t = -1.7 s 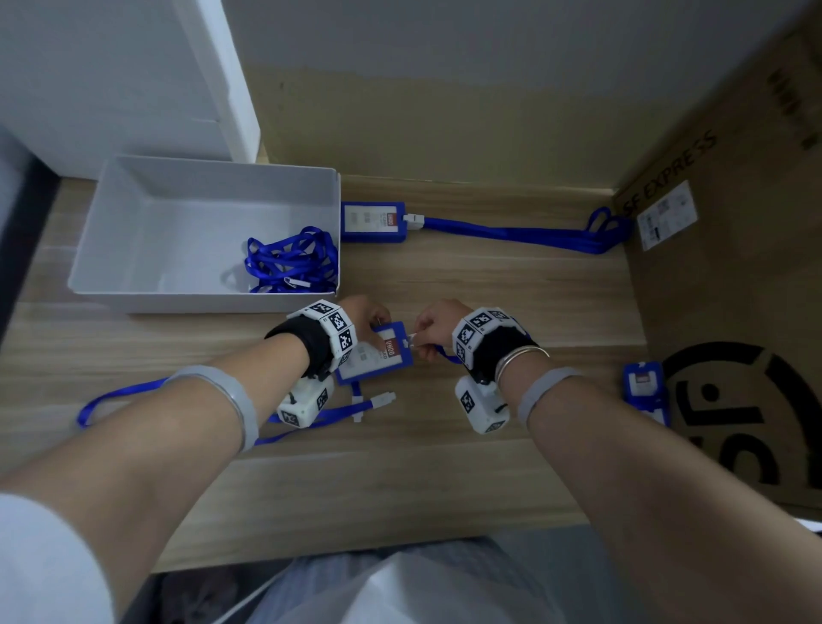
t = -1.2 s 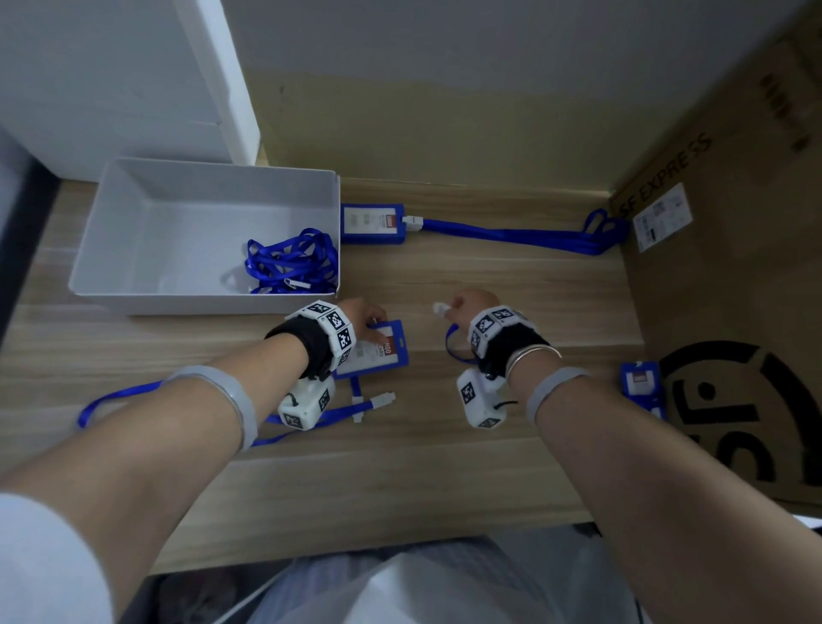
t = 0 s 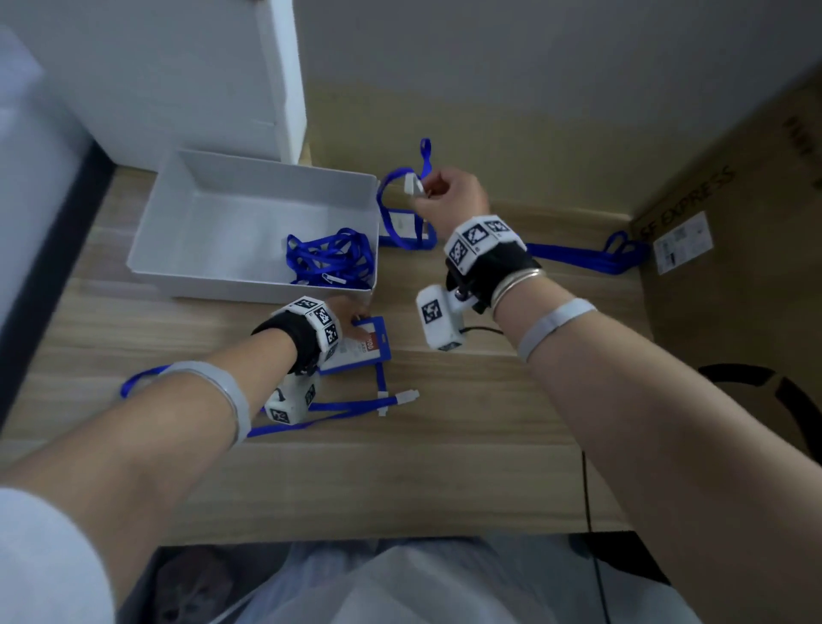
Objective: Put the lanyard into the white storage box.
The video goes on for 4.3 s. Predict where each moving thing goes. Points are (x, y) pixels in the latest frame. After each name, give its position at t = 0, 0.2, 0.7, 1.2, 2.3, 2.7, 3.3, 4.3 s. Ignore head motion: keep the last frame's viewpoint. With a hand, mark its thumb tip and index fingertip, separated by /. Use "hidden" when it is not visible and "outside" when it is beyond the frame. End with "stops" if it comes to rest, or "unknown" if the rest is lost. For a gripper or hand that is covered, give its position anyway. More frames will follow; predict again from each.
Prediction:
blue badge holder: (356, 346) (338, 348) (312, 357) (340, 359) (382, 368) (414, 355) (424, 359) (428, 350)
blue lanyard with white clip: (401, 206) (346, 156) (317, 257) (326, 261) hidden hidden hidden hidden
blue lanyard with white clip: (329, 412) (329, 412) (329, 412) (329, 412) (359, 390) (395, 395) stops
left hand: (372, 333)/(367, 316) (352, 338)/(349, 319) (326, 344)/(318, 338) (357, 350)/(351, 336) (399, 357)/(388, 352) (426, 341)/(428, 347) (447, 348)/(438, 350) (439, 344)/(445, 322)
right hand: (413, 200)/(417, 199) (360, 147)/(368, 145) (332, 260)/(334, 267) (408, 284)/(398, 289) (446, 331)/(456, 333) (459, 341)/(454, 337) (451, 347)/(448, 347) (459, 343)/(449, 339)

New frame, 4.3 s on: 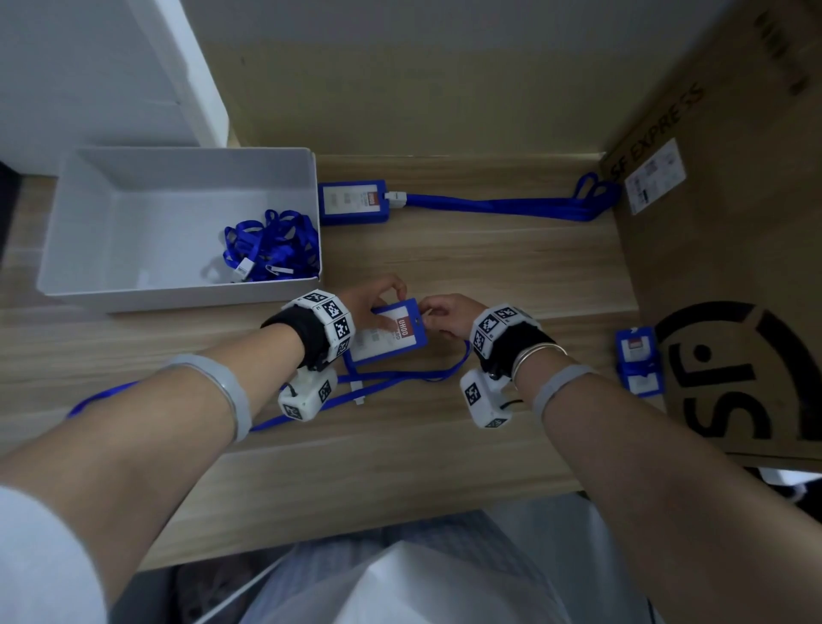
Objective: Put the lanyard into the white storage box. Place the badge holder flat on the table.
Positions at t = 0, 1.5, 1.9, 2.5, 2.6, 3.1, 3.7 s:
blue badge holder: (387, 332) (385, 335) (390, 325) (401, 291) (403, 284) (380, 214) (353, 202)
blue lanyard with white clip: (383, 380) (384, 381) (386, 380) (396, 356) (399, 346) (533, 243) (502, 191)
left hand: (398, 323)/(401, 300) (396, 326)/(396, 316) (405, 319)/(408, 291) (409, 314)/(410, 263) (410, 307)/(408, 258) (388, 234)/(386, 191) (368, 212)/(364, 176)
right hand: (421, 319)/(412, 316) (407, 311)/(413, 320) (420, 315)/(422, 330) (451, 266)/(454, 299) (457, 269)/(467, 292) (532, 233)/(536, 237) (596, 193)/(598, 202)

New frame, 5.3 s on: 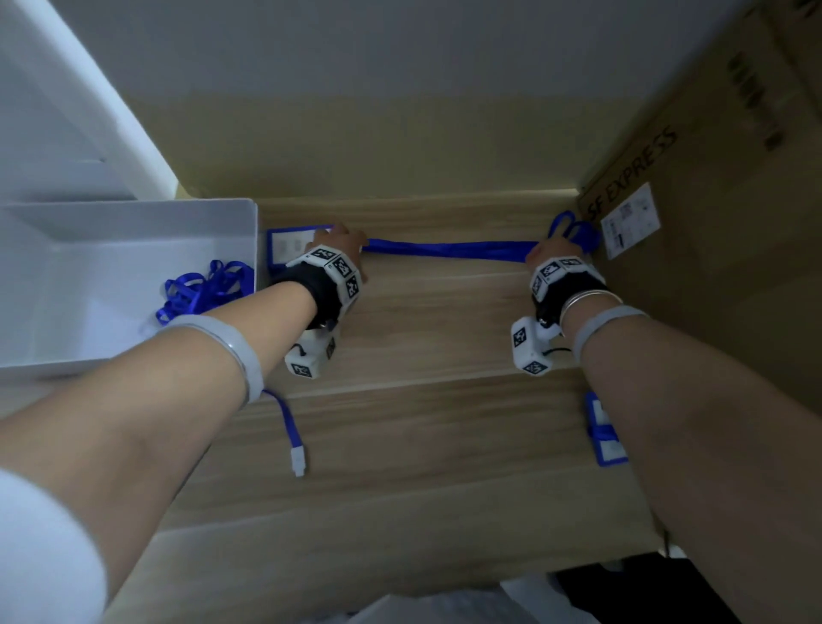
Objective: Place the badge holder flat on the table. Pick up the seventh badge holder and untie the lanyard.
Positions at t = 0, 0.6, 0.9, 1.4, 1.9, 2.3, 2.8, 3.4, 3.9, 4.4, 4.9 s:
blue badge holder: (606, 431) (599, 432) (596, 433) (512, 406) (410, 371) (384, 357) (378, 392) (359, 400) (337, 391) (316, 399) (319, 416)
blue lanyard with white clip: (604, 432) (593, 439) (588, 442) (504, 404) (414, 369) (389, 355) (405, 352) (429, 396) (433, 407) (414, 419) (419, 413)
left hand: (362, 280)/(359, 241) (398, 359)/(406, 341) (404, 384)/(416, 367) (427, 392)/(435, 381) (392, 390)/(394, 365) (364, 377)/(370, 354) (347, 381)/(368, 356) (337, 372)/(366, 337) (314, 368)/(331, 359) (291, 373)/(313, 364) (357, 395)/(350, 384)
right hand: (538, 272)/(544, 274) (602, 427)/(610, 416) (606, 448)/(612, 432) (510, 379)/(499, 375) (413, 341)/(412, 329) (404, 357)/(402, 346) (430, 334)/(427, 334) (447, 350)/(433, 326) (404, 383)/(409, 378) (360, 402)/(363, 394) (358, 389)/(361, 394)

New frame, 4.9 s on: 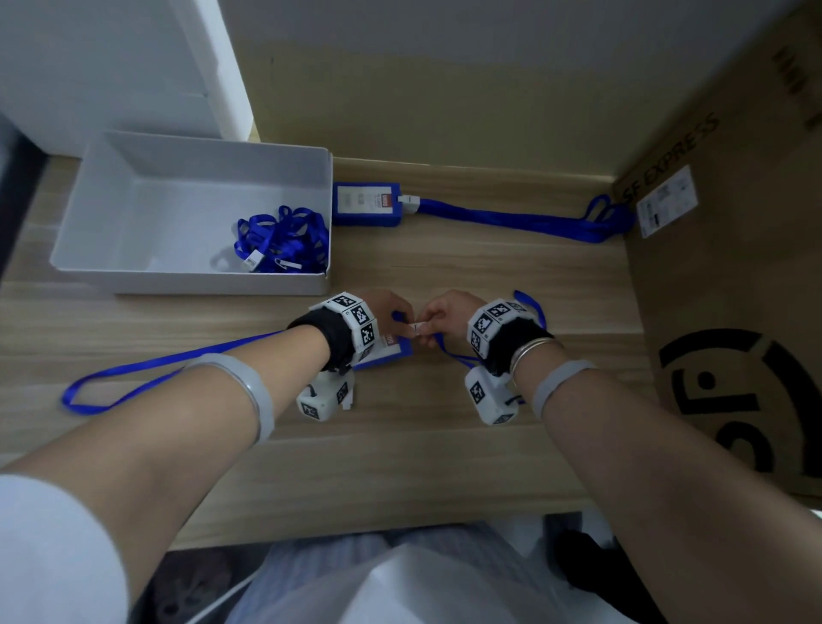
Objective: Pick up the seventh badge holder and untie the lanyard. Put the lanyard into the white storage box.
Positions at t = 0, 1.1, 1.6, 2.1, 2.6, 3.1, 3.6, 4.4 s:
blue badge holder: (381, 347) (388, 338) (386, 333) (378, 333) (377, 338) (368, 337) (314, 340) (269, 351)
blue lanyard with white clip: (467, 358) (478, 356) (465, 355) (438, 305) (478, 360) (447, 362) (323, 189) (273, 241)
left hand: (417, 332)/(407, 325) (398, 325)/(398, 313) (399, 320)/(399, 314) (390, 317)/(388, 305) (388, 324)/(385, 315) (379, 322)/(377, 311) (326, 321)/(325, 306) (276, 332)/(275, 327)
right hand: (416, 328)/(417, 335) (432, 327)/(431, 334) (420, 326)/(425, 331) (435, 244)/(433, 248) (513, 344)/(507, 312) (455, 308)/(464, 324) (328, 131)/(333, 130) (283, 232)/(283, 216)

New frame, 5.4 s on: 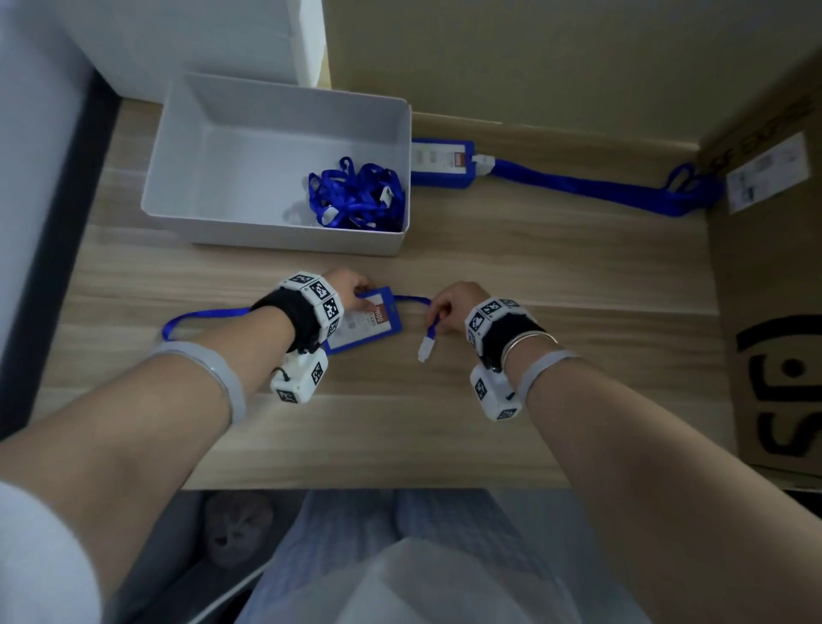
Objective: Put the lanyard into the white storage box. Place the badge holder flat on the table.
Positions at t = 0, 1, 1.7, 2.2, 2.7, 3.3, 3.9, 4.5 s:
blue badge holder: (362, 322) (428, 318) (442, 322) (449, 313) (458, 310) (459, 312) (453, 311) (475, 284)
blue lanyard with white clip: (231, 313) (302, 297) (308, 298) (307, 298) (304, 296) (304, 296) (303, 296) (322, 298)
left hand: (376, 306)/(372, 291) (439, 300)/(445, 310) (468, 309)/(459, 310) (472, 302)/(468, 305) (470, 306)/(475, 278) (473, 310)/(479, 282) (470, 306)/(470, 283) (487, 314)/(486, 246)
right hand: (438, 332)/(426, 325) (476, 305)/(473, 306) (471, 309)/(467, 305) (483, 296)/(486, 297) (493, 297)/(481, 294) (491, 306)/(483, 306) (488, 300)/(484, 304) (503, 271)/(499, 277)

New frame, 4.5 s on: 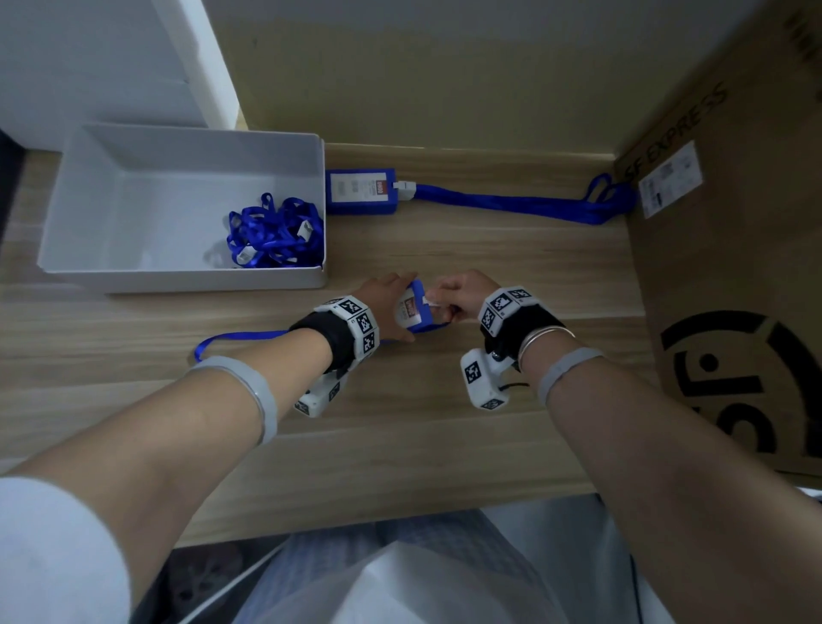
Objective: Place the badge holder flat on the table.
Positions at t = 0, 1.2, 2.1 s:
blue badge holder: (402, 310) (364, 184) (365, 188)
blue lanyard with white clip: (254, 336) (511, 188) (507, 208)
left hand: (415, 339)/(411, 271) (381, 195)/(378, 165) (372, 212)/(372, 171)
right hand: (426, 295)/(425, 301) (611, 189)/(607, 200) (602, 211)/(604, 198)

